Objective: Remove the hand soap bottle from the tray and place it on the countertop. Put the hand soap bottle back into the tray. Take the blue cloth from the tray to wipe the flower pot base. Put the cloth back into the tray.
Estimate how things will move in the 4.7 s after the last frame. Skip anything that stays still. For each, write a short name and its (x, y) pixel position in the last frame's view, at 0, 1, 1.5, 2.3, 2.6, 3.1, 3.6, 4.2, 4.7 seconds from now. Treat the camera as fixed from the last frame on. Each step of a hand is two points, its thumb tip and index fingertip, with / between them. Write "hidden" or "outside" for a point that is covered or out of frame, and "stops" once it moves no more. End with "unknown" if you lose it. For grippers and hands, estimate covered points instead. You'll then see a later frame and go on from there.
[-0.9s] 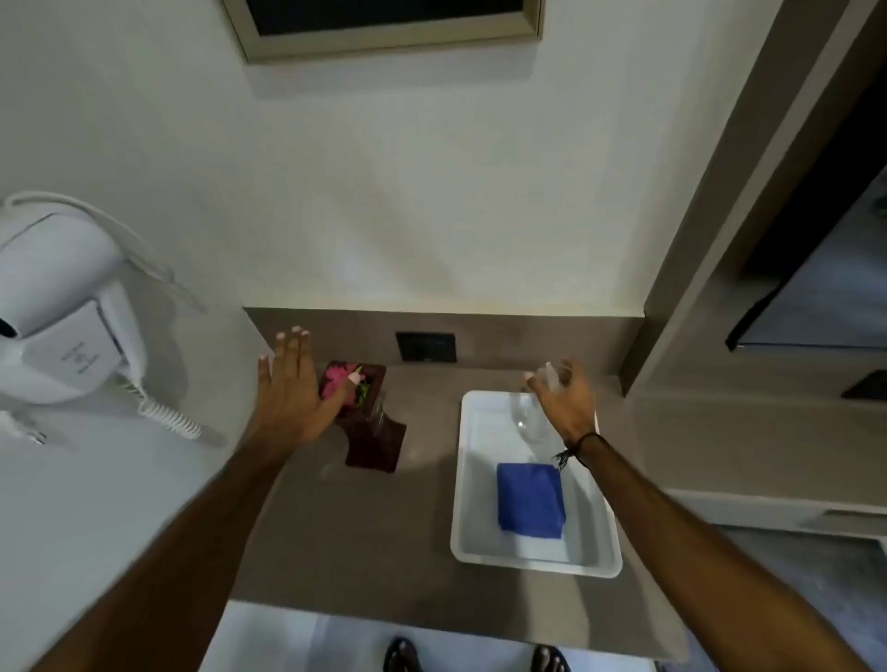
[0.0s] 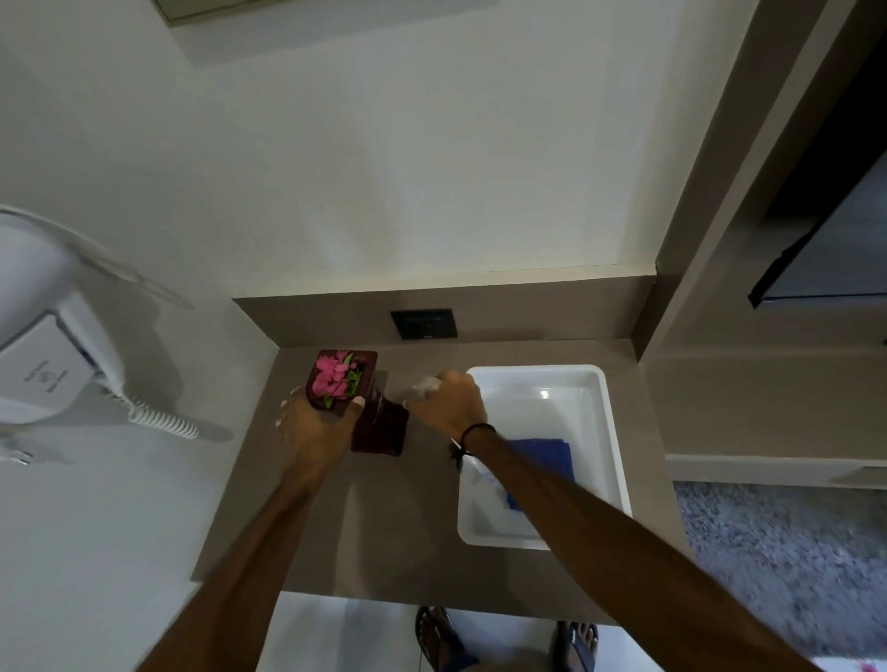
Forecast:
clear spray soap bottle: (432, 398) (545, 387) stops
blue cloth: (543, 467) (543, 467) (535, 480) (382, 409) (400, 415) (392, 416) (379, 403) (387, 416) (463, 413)
left hand: (360, 401)/(325, 393) (364, 398)/(326, 394) (363, 401)/(312, 392) (357, 399)/(292, 387) (359, 399)/(293, 385) (359, 400)/(293, 386) (359, 399)/(291, 386) (359, 398)/(295, 386) (442, 393)/(426, 377)
right hand: (409, 393)/(429, 392) (521, 358)/(550, 339) (531, 479)/(560, 463) (380, 424)/(380, 418) (397, 437)/(396, 422) (393, 435)/(391, 416) (384, 404)/(371, 392) (395, 411)/(394, 413) (479, 410)/(463, 390)

